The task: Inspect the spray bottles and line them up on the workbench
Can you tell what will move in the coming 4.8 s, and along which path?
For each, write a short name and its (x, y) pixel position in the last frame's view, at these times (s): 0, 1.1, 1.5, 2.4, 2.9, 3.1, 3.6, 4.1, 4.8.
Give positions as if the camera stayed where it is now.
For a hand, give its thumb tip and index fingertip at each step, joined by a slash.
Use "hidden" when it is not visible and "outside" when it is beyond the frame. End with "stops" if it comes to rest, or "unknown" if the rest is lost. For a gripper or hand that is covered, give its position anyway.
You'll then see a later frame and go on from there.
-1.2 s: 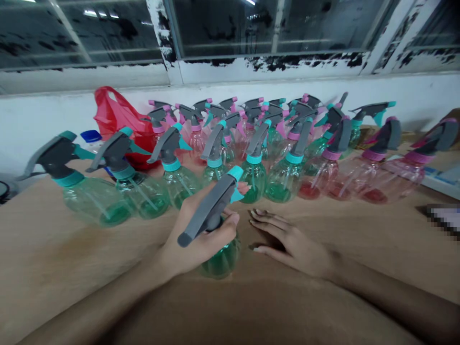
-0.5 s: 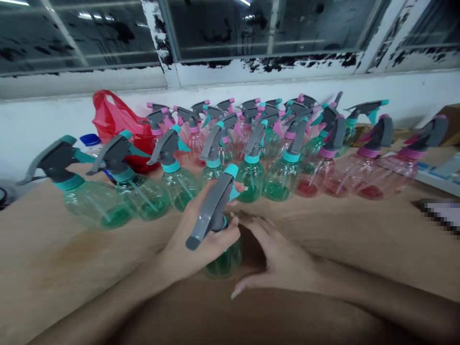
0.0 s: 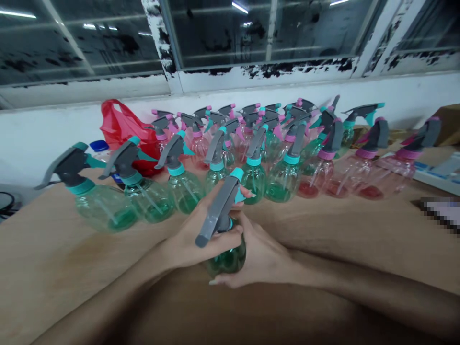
right hand: (216, 289)/(212, 217) (254, 279)/(240, 222) (252, 276)/(239, 226) (251, 264)/(240, 228) stops

